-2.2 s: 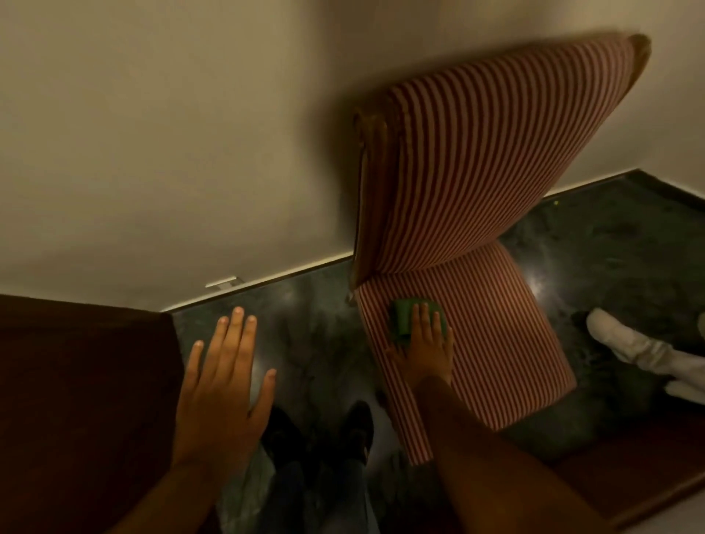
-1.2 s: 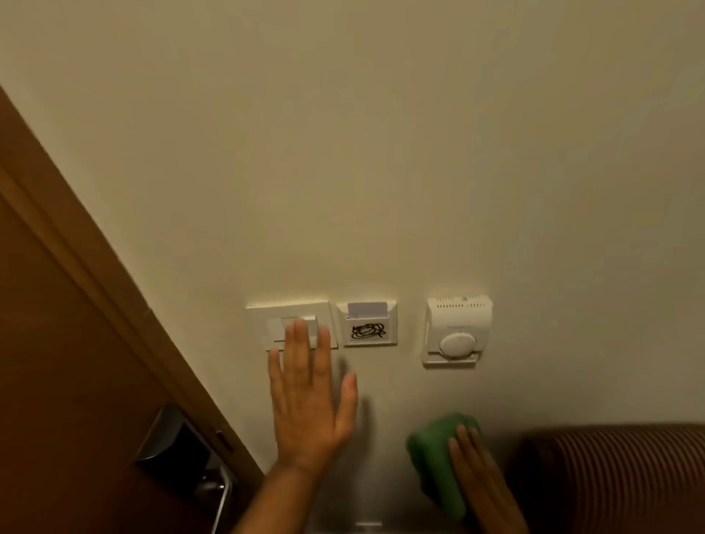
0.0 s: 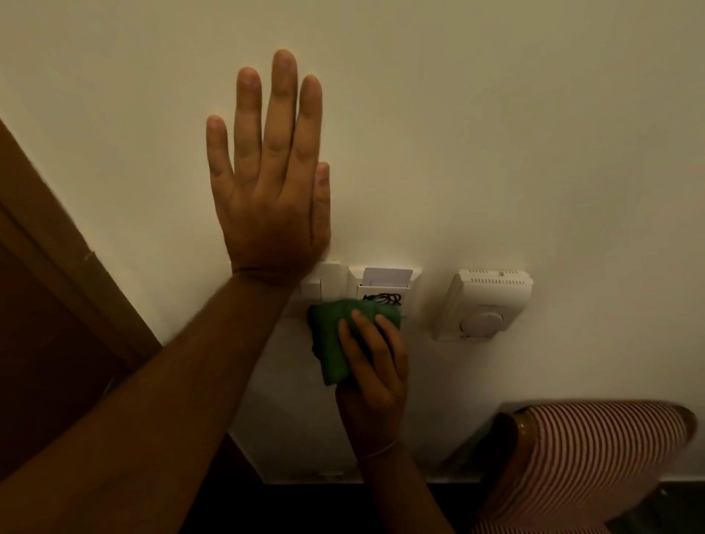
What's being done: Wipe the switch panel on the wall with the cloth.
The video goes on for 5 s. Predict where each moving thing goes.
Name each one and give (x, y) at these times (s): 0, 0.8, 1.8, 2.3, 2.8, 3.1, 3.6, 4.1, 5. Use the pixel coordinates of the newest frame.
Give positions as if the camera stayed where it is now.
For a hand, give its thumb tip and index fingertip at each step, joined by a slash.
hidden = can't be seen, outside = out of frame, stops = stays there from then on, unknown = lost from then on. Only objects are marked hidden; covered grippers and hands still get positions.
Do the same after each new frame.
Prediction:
green cloth: (350, 336) (369, 338) (348, 334) (349, 334) (353, 329) (394, 329) (396, 327) (387, 329) (345, 320)
left hand: (300, 160)/(275, 84) (295, 156)/(266, 90) (292, 155)/(261, 89) (296, 156)/(265, 97) (298, 156)/(272, 85) (303, 162)/(284, 85) (304, 160)/(281, 82) (304, 163)/(277, 84) (301, 160)/(267, 77)
right hand: (355, 344)/(351, 322) (373, 346)/(368, 323) (342, 341)/(346, 316) (346, 339)/(344, 317) (360, 342)/(347, 311) (395, 334)/(392, 312) (394, 331)/(398, 308) (388, 335)/(385, 307) (353, 332)/(337, 296)

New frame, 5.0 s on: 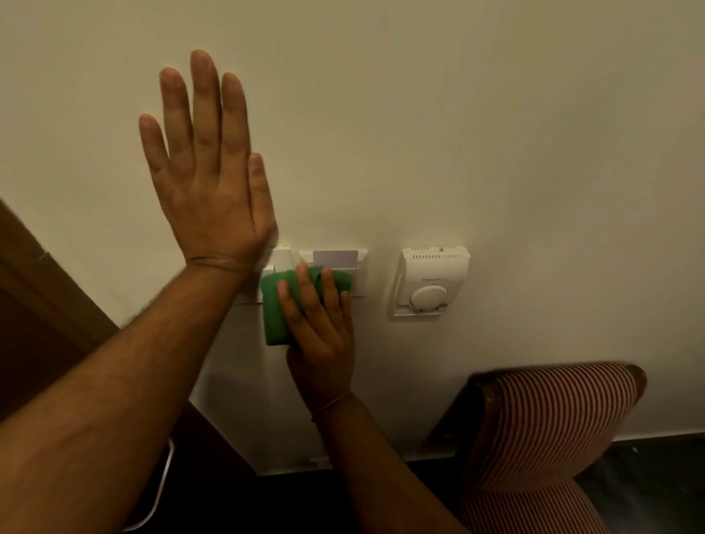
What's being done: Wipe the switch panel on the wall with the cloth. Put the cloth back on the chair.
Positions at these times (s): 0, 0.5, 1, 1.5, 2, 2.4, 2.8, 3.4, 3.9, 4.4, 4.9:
green cloth: (301, 302) (293, 291) (336, 292) (352, 296) (325, 302) (291, 305) (335, 304) (354, 310) (405, 306) (517, 454) (497, 515)
left hand: (237, 151)/(189, 74) (242, 152)/(201, 77) (241, 152)/(198, 79) (239, 149)/(196, 75) (241, 154)/(197, 79) (240, 152)/(199, 80) (242, 155)/(200, 79) (243, 147)/(202, 71) (301, 271)/(262, 209) (448, 475)/(426, 423) outside/(436, 499)
right hand: (311, 313)/(291, 279) (292, 302)/(277, 267) (321, 299)/(332, 271) (343, 301)/(359, 271) (326, 307)/(323, 281) (293, 316)/(272, 285) (324, 313)/(324, 284) (350, 318)/(355, 289) (405, 326)/(411, 273) (522, 482)/(525, 443) outside/(503, 501)

